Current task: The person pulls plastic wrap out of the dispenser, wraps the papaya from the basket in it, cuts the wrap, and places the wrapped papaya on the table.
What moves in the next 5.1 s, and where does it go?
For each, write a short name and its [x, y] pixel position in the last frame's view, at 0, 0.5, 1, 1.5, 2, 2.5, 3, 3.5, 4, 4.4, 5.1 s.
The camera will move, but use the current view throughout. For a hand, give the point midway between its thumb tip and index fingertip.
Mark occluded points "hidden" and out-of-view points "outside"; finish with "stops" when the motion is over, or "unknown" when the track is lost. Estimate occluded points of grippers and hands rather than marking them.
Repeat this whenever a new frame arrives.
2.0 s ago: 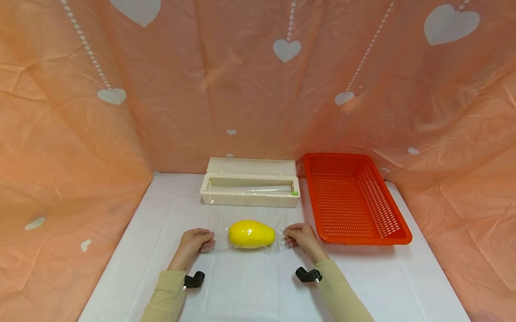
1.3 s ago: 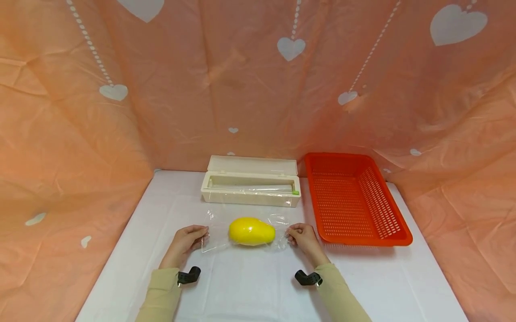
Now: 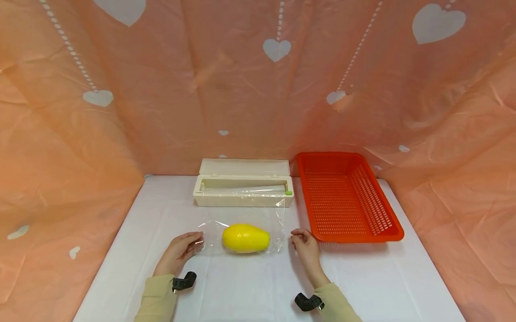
yellow papaya: [246, 238] [243, 242] [247, 236] [245, 237] [244, 237] [245, 236] [244, 236] [244, 236] [245, 231] [244, 223] [244, 221]
clear plastic wrap sheet: [242, 233] [238, 235] [238, 231] [236, 232] [236, 231] [242, 230] [242, 229] [242, 230] [243, 226] [243, 220] [242, 219]
left hand: [199, 234] [197, 235] [196, 237] [196, 229] [192, 216] [224, 223] [227, 230] [226, 236] [224, 229] [223, 218] [221, 218]
right hand: [289, 235] [259, 248] [257, 243] [254, 242] [255, 239] [256, 238] [256, 240] [255, 239] [259, 229] [260, 218] [257, 217]

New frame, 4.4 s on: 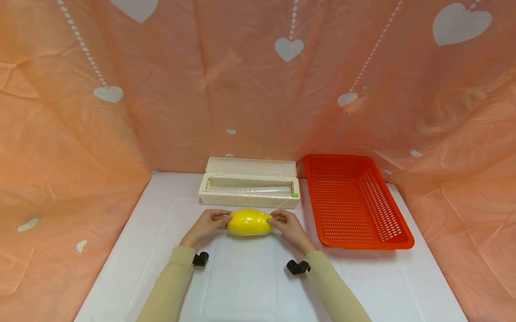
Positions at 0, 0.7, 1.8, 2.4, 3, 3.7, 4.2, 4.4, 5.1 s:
yellow papaya: [249, 223] [249, 221] [249, 213] stops
left hand: [228, 217] [226, 218] [217, 214] [214, 215] [215, 209] [212, 217] [211, 211] stops
right hand: [265, 219] [262, 218] [262, 211] [266, 213] [270, 219] [276, 213] [276, 213] [277, 210] [279, 211]

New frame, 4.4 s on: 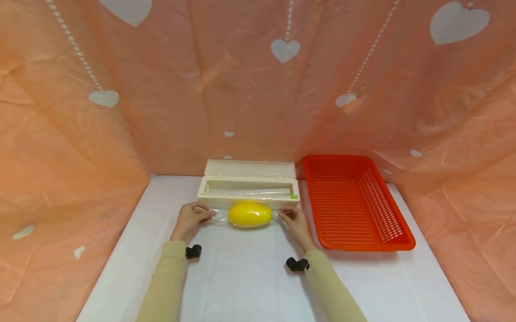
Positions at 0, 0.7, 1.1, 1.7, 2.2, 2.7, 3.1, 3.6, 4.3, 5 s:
left hand: [209, 213] [213, 215] [212, 215] [215, 216] [211, 217] [211, 218] [210, 216] [208, 217] [206, 217] [188, 211]
right hand: [276, 212] [279, 213] [276, 215] [275, 216] [277, 216] [278, 217] [278, 217] [277, 217] [288, 213] [291, 199]

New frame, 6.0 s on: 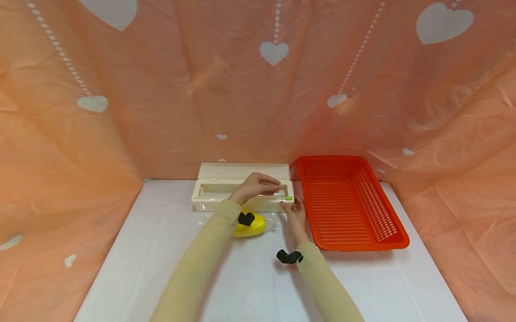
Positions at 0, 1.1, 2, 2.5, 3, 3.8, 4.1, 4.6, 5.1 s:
green slide cutter: [289, 198] [289, 198] [288, 197] [287, 198] [287, 198] [282, 198] [268, 197] [247, 198] [246, 198]
left hand: [275, 186] [287, 196] [284, 196] [283, 197] [283, 199] [277, 198] [264, 198] [243, 198] [242, 198]

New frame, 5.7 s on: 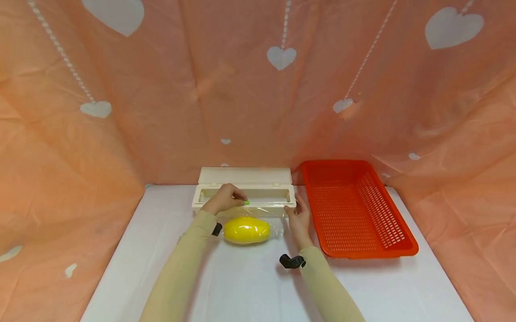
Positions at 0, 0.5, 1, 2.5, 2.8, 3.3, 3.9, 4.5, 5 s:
green slide cutter: [247, 202] [245, 202] [236, 203] [202, 202] [200, 202] [198, 201] [193, 202] stops
left hand: [243, 203] [241, 202] [233, 202] [197, 202] [195, 202] [198, 202] [194, 201] [198, 209] [207, 221]

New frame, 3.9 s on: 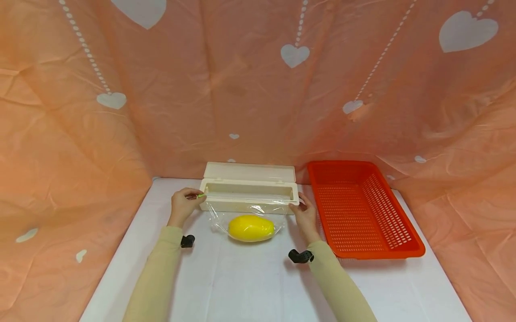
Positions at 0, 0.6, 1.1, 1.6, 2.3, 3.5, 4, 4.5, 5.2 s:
yellow papaya: [251, 228] [251, 228] [251, 228] [251, 228] [254, 234] [253, 236] [253, 236] [257, 242] [254, 244]
clear plastic wrap sheet: [248, 223] [248, 223] [250, 227] [249, 228] [250, 232] [251, 236] [254, 237] [259, 241] [258, 247]
left hand: [201, 195] [206, 203] [214, 215] [210, 216] [210, 231] [217, 250] [234, 222] [250, 231] [241, 225]
right hand: [292, 199] [290, 200] [289, 206] [285, 209] [290, 219] [285, 228] [285, 229] [289, 221] [265, 241]

